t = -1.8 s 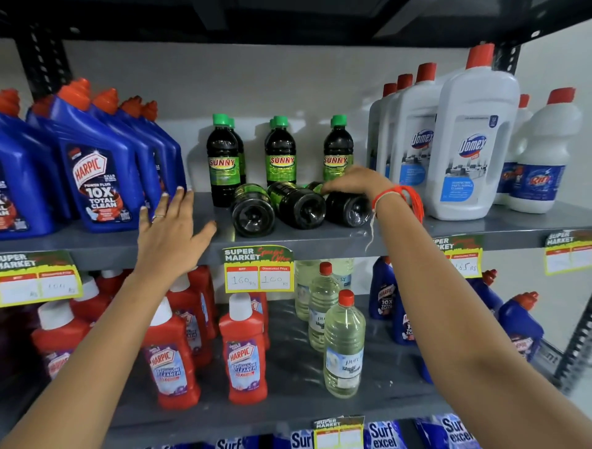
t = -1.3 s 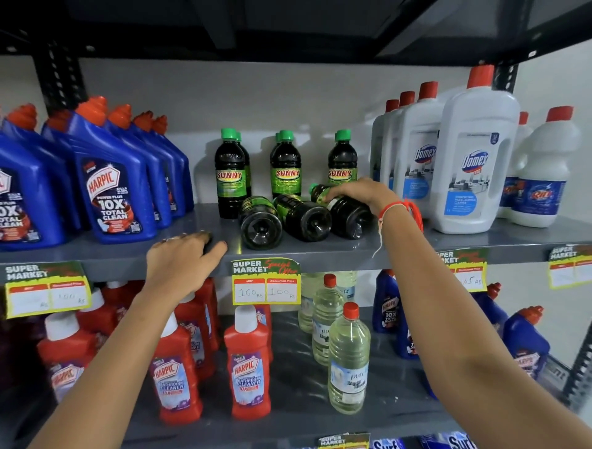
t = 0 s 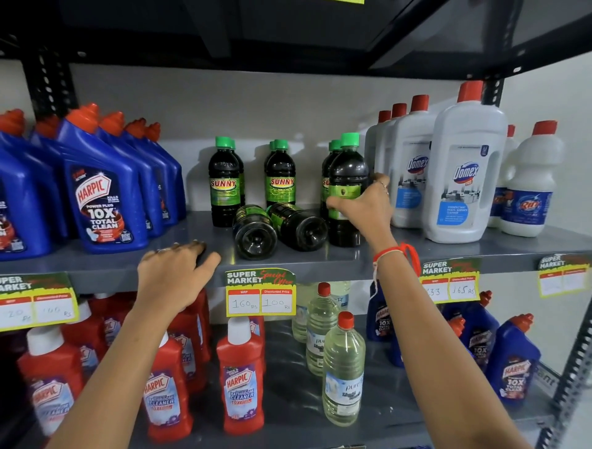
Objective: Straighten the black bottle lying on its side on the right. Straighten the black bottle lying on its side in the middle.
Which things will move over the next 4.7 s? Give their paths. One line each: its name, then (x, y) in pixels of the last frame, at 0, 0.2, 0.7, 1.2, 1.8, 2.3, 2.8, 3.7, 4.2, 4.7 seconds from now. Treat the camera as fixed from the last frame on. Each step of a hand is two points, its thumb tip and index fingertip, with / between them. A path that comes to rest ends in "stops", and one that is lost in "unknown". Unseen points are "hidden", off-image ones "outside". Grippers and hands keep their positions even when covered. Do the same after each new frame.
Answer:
black Sunny bottle with green cap: (299, 227) (299, 227) (299, 227) (299, 227) (299, 227) (300, 228) (296, 184) (295, 193) stops
right hand: (325, 200)/(369, 180) (338, 206)/(359, 185) (337, 210)/(366, 190) (335, 213)/(367, 189) (325, 185)/(354, 155) (269, 217)/(282, 210) (272, 177)/(301, 159) (271, 198)/(319, 165) (271, 202)/(320, 172) (269, 202)/(316, 176)

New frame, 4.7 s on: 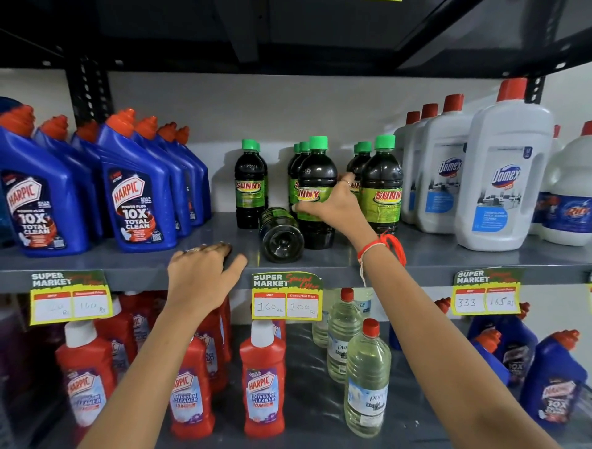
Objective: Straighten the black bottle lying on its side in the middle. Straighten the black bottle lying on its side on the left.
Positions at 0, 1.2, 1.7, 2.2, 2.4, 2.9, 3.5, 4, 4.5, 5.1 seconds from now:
black Sunny bottle with green cap: (281, 235) (281, 235) (275, 235) (270, 234) (246, 185) (244, 195) (246, 194) (247, 195) (240, 195) (241, 195)
left hand: (240, 253)/(227, 257) (238, 255)/(227, 242) (225, 263)/(213, 264) stops
right hand: (295, 205)/(343, 178) (291, 203)/(319, 171) unknown

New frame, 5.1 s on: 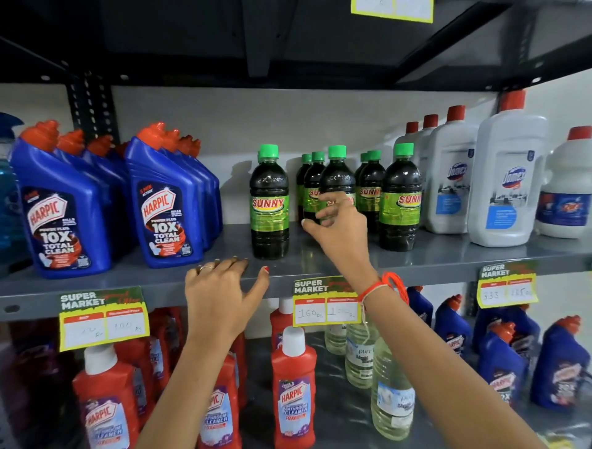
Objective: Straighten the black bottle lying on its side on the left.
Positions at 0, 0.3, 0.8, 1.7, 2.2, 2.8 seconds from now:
black Sunny bottle with green cap: (337, 190) (337, 202) stops
left hand: (265, 273)/(245, 275) (292, 273)/(275, 259) (325, 278)/(305, 272) (329, 265)/(312, 268) (365, 268)/(346, 269) (367, 267)/(347, 267)
right hand: (303, 220)/(319, 199) (328, 234)/(361, 205) (323, 239)/(346, 212) (389, 210)/(400, 200) (382, 236)/(408, 207) (376, 232)/(408, 209)

